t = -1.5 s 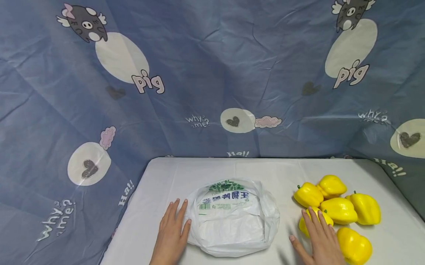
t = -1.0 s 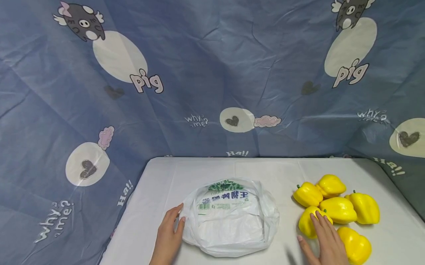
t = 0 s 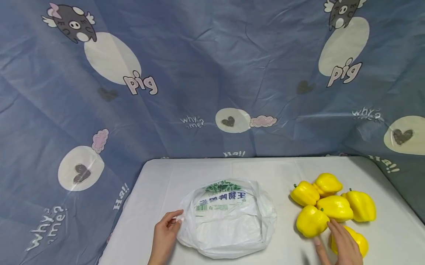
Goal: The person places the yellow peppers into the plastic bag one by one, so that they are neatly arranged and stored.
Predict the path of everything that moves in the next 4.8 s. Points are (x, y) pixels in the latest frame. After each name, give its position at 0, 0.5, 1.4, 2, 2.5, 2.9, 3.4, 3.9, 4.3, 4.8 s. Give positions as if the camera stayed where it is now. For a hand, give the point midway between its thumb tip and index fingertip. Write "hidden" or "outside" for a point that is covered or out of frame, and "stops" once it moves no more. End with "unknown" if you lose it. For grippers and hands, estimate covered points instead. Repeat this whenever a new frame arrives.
yellow bell pepper: (352, 242) (352, 242) (350, 243) (349, 243) (349, 244) (350, 245) (352, 242) (350, 238) (345, 234) (336, 228)
right hand: (318, 230) (333, 233) unknown

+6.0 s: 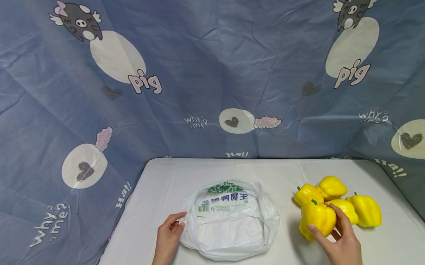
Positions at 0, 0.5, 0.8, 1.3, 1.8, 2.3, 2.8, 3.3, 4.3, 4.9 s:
yellow bell pepper: (318, 219) (305, 216) (301, 215) (293, 213) (287, 213) (281, 211) (273, 208) (267, 207) (254, 205) (248, 204)
right hand: (316, 212) (301, 210) (296, 209) (288, 208) (282, 207) (276, 204) (269, 202) (262, 202) (248, 201) (241, 200)

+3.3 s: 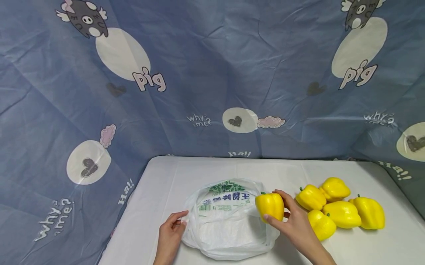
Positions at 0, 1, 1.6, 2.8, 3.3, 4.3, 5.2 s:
yellow bell pepper: (270, 208) (257, 205) (251, 203) (235, 198) (229, 195) (217, 196) (213, 197)
right hand: (264, 202) (250, 200) (243, 200) (228, 197) (223, 194) (211, 196) (208, 195)

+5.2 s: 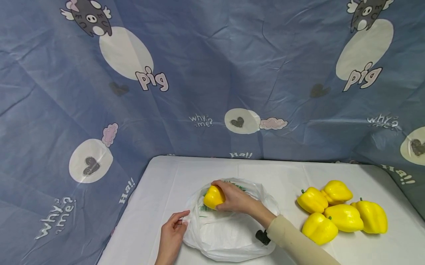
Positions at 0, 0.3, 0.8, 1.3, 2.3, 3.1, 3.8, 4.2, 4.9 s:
right hand: (209, 196) (207, 195) (207, 194) (207, 193) (209, 194) (215, 195) (225, 201) (229, 203) (241, 209)

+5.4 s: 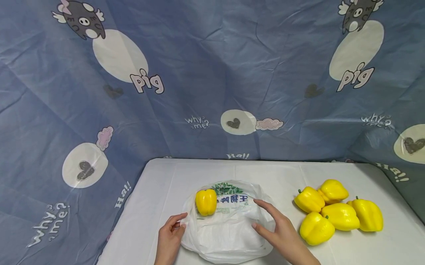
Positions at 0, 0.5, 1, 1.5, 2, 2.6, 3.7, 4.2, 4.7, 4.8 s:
right hand: (248, 211) (260, 213) (271, 215) (282, 216) (295, 218) (314, 220) (323, 228) (318, 226) (316, 226) (314, 225)

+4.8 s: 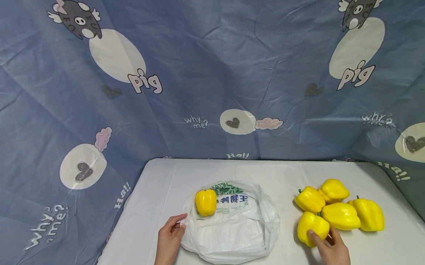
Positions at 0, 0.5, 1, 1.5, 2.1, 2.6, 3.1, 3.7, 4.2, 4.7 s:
yellow bell pepper: (313, 229) (310, 227) (307, 225) (302, 222) (295, 219) (287, 216) (279, 214) (269, 212) (261, 212) (253, 212)
right hand: (315, 225) (313, 222) (309, 219) (303, 217) (296, 213) (287, 209) (277, 205) (266, 203) (257, 205) (249, 204)

